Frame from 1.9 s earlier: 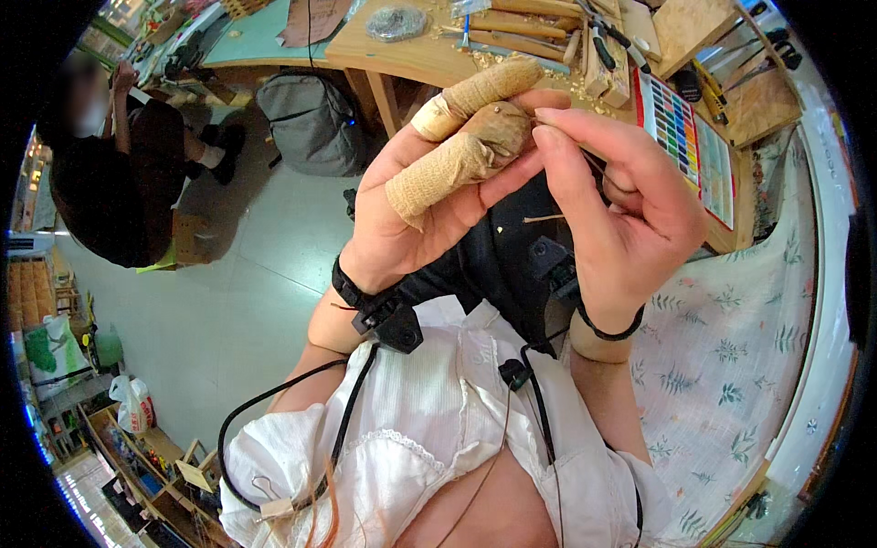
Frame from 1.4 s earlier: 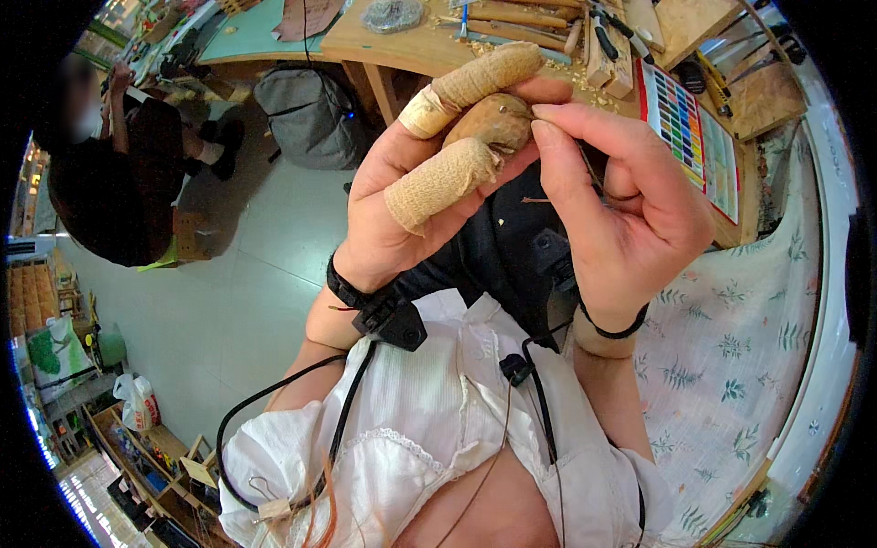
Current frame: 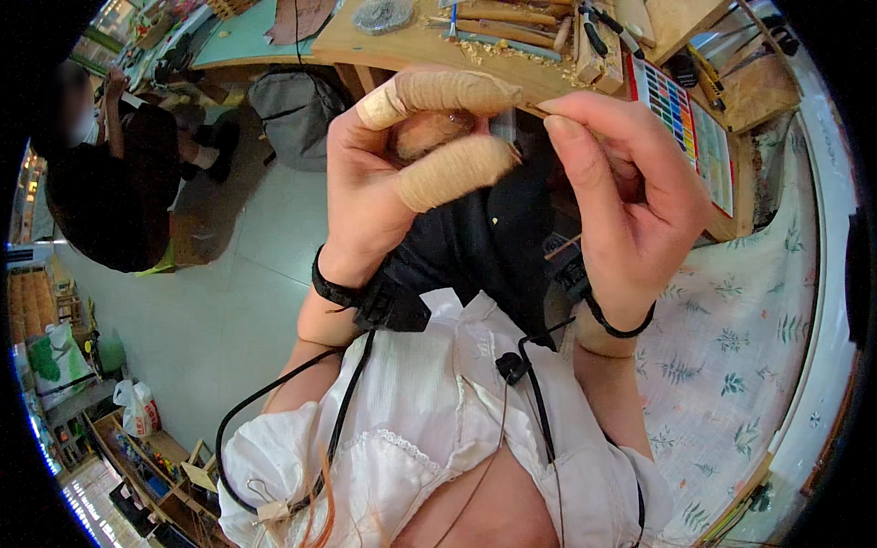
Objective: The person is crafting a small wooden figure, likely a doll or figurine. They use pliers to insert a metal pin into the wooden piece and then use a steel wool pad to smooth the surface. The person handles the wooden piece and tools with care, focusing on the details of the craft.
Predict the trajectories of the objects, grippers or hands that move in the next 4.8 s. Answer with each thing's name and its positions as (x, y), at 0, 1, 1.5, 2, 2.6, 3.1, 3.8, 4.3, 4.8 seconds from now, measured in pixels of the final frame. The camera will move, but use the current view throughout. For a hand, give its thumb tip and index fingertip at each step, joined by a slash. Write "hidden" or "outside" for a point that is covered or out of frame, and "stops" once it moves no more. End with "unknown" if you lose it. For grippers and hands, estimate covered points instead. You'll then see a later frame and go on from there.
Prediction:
small carved wooden figure: (432, 133) hidden hidden hidden (466, 126) (492, 137) (496, 145) (501, 149) (505, 150)
thin brown cord: (534, 111) (498, 113) (483, 115) (540, 165) (576, 174) (543, 131) (545, 138) stops
left hand: (493, 170)/(483, 92) (410, 99)/(418, 84) (433, 108)/(435, 83) (466, 141)/(475, 137) (464, 147)/(480, 83) (502, 183)/(499, 59) (522, 197)/(503, 53) (531, 207)/(508, 56) (526, 211)/(515, 59)
right hand: (562, 120)/(560, 103) (719, 133)/(683, 142) (509, 140)/(493, 166) (702, 164)/(670, 178) (608, 133)/(602, 112) (564, 143)/(571, 128) (573, 142)/(577, 129) (574, 145)/(580, 131) (573, 146)/(580, 136)

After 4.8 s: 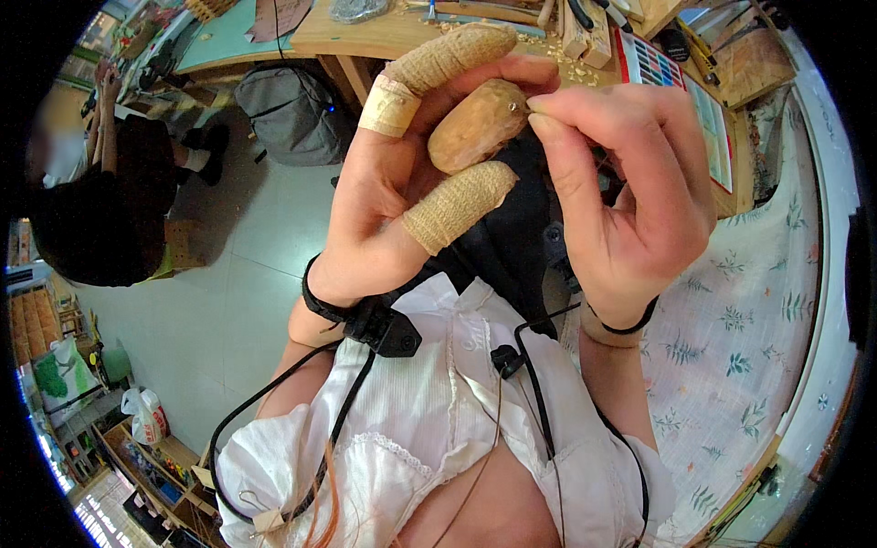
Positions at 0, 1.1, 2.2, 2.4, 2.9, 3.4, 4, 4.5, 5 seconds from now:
small carved wooden figure: (478, 123) (474, 118) (495, 115) (499, 138) (487, 122) (449, 109) (403, 96) (447, 84) (501, 73)
thin brown cord: (528, 111) (515, 114) hidden hidden (538, 140) (481, 185) (458, 104) (454, 73) (522, 14)
left hand: (505, 186)/(483, 28) (486, 152)/(470, 44) (468, 143)/(491, 57) (479, 166)/(502, 96) (509, 149)/(515, 84) (456, 109)/(475, 88) (365, 64)/(394, 31) (392, 93)/(409, 65) outside
right hand: (554, 115)/(558, 103) (528, 128)/(535, 103) (536, 106)/(531, 97) (554, 97)/(552, 90) (591, 86)/(568, 79) (639, 77)/(615, 69) (467, 130)/(468, 122) (527, 62)/(519, 52) outside

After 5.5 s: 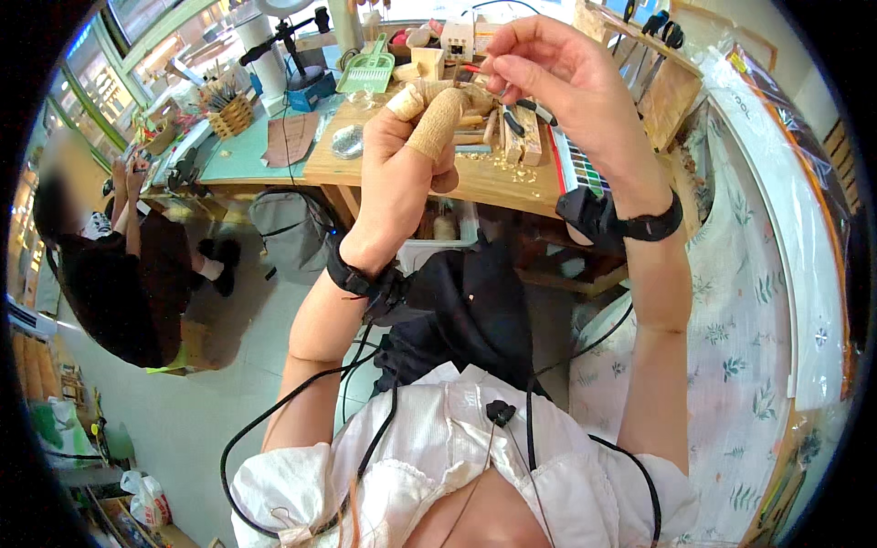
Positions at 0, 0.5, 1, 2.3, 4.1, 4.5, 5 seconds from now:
small carved wooden figure: hidden hidden hidden hidden (473, 181) (490, 180) (494, 178)
thin brown cord: (458, 74) (464, 94) (465, 93) (443, 108) (450, 123) (466, 134) (474, 125)
left hand: (449, 101)/(463, 105) (464, 114)/(471, 110) (462, 119)/(473, 120) (449, 101)/(438, 104) (437, 145)/(418, 118) (447, 149)/(448, 122) (460, 150)/(467, 121)
right hand: (497, 62)/(487, 57) (474, 92)/(469, 82) (480, 91)/(473, 77) (447, 120)/(451, 114) (464, 137)/(458, 126) (475, 140)/(470, 135) (482, 131)/(472, 122)

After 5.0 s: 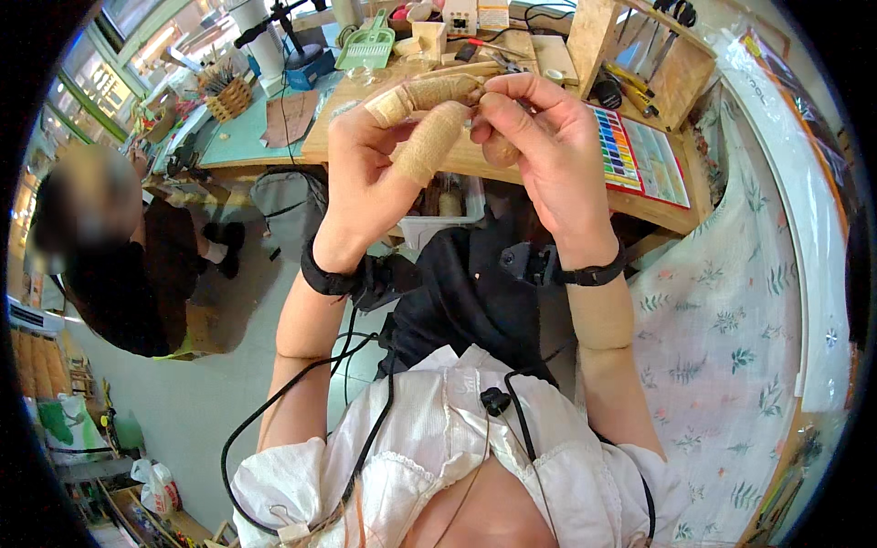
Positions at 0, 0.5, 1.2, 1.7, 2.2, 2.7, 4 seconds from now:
small carved wooden figure: (500, 151) (484, 156) (432, 146) (359, 15) (312, 35) (246, 69) (237, 61)
thin brown cord: (478, 93) (447, 89) (421, 74) outside (312, 10) (243, 46) (245, 40)
left hand: (463, 121)/(470, 89) (413, 58)/(424, 49) (394, 43)/(409, 42) outside (301, 10)/(306, 9) (236, 49)/(238, 52) (228, 113)/(222, 106)
right hand: (487, 100)/(476, 91) (461, 114)/(453, 113) (424, 85)/(421, 81) outside (311, 2)/(324, 5) (249, 45)/(253, 42) (259, 16)/(251, 6)

